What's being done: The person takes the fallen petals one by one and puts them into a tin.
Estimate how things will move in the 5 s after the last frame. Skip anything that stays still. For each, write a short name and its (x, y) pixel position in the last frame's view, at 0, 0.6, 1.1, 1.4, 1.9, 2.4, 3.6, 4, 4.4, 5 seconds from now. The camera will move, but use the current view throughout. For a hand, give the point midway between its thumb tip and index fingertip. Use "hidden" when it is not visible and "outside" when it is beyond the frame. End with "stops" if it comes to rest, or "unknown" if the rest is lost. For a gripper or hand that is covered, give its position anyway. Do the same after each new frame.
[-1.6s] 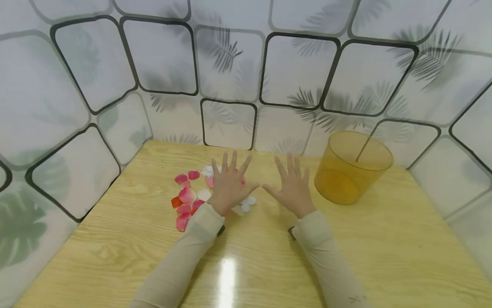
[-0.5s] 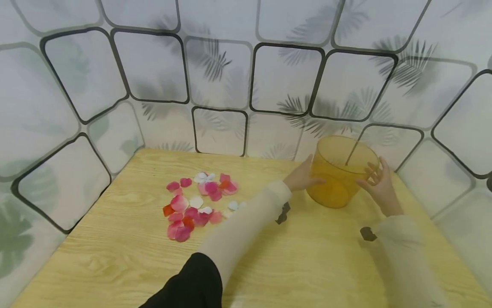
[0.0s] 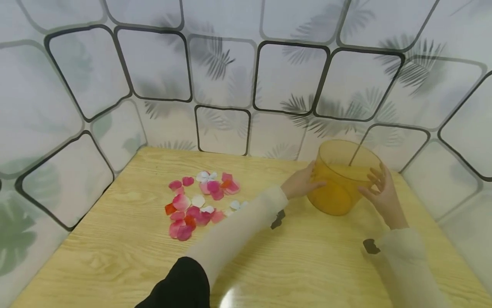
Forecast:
translucent orange tin: (343, 177) (325, 185) (319, 189) stops
narrow white petal: (229, 214) (229, 214) (229, 214) (229, 214) (229, 214) (232, 215) hidden (293, 164) (312, 165) (317, 170)
left hand: (320, 170) (302, 179) (293, 186) (289, 191) (245, 207) (233, 216) (246, 186) (285, 166) (306, 165) (311, 170)
right hand: (369, 173) (352, 181) (344, 187) (339, 181) (305, 191) (306, 190) (312, 199) (314, 202) (316, 199) (314, 198)

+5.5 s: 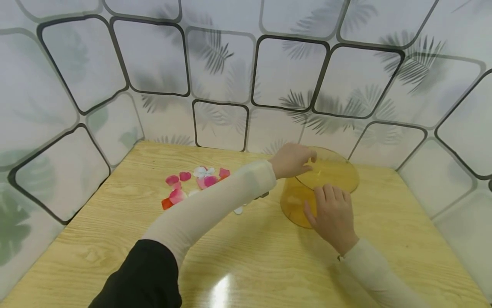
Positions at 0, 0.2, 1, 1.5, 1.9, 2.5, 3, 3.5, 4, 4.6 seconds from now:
narrow white petal: (300, 190) (293, 200) stops
white three-lobed petal: (239, 210) (239, 210) (239, 210) (239, 210) (242, 203) hidden hidden hidden (304, 174) (300, 191)
left hand: (312, 166) (307, 162) (236, 194) (235, 207) (235, 209) (235, 203) (253, 181) (301, 156) (313, 163) (301, 163)

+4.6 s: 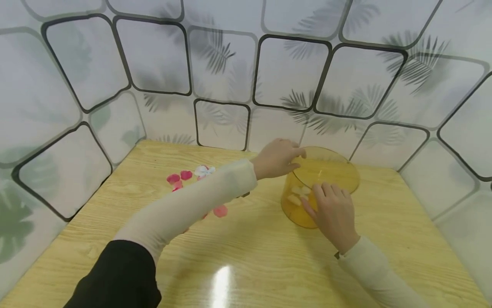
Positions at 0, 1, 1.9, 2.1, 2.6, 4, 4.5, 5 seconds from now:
light pink petal: (221, 210) (221, 210) (222, 210) (223, 210) hidden (327, 174) (316, 197) (306, 220)
left hand: (302, 163) (217, 212) (223, 207) (222, 206) unknown

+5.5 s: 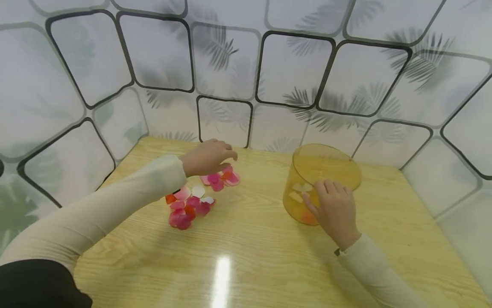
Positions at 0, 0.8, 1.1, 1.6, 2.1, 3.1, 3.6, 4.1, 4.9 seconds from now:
left hand: (233, 166) (211, 203) (213, 202) (212, 196) (223, 182) (327, 157) (340, 169) (329, 164) (242, 193)

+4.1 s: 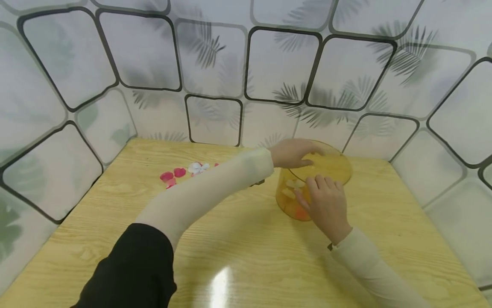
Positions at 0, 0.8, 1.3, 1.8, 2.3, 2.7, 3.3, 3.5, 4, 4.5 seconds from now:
deep pink petal: (201, 202) (201, 202) (201, 202) (204, 203) (233, 187) (259, 172) (305, 147) (313, 152) (298, 171) (283, 191)
left hand: (319, 160) (233, 192) (201, 204) (204, 204) (203, 200) (221, 177) (302, 150) (312, 154) (305, 161) (286, 158)

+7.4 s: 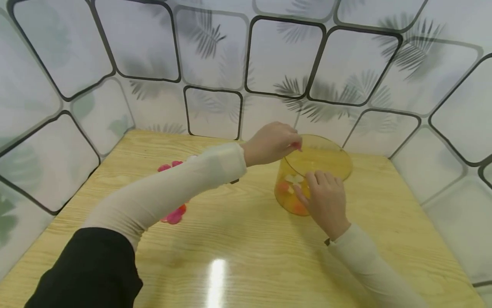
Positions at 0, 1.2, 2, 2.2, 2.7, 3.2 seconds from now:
magenta petal: (296, 145) (287, 175) stops
round cream petal: hidden hidden (189, 184) (189, 184) (191, 184) (203, 171)
left hand: (297, 148) (254, 153) (193, 183) (193, 183) (192, 185) (205, 170)

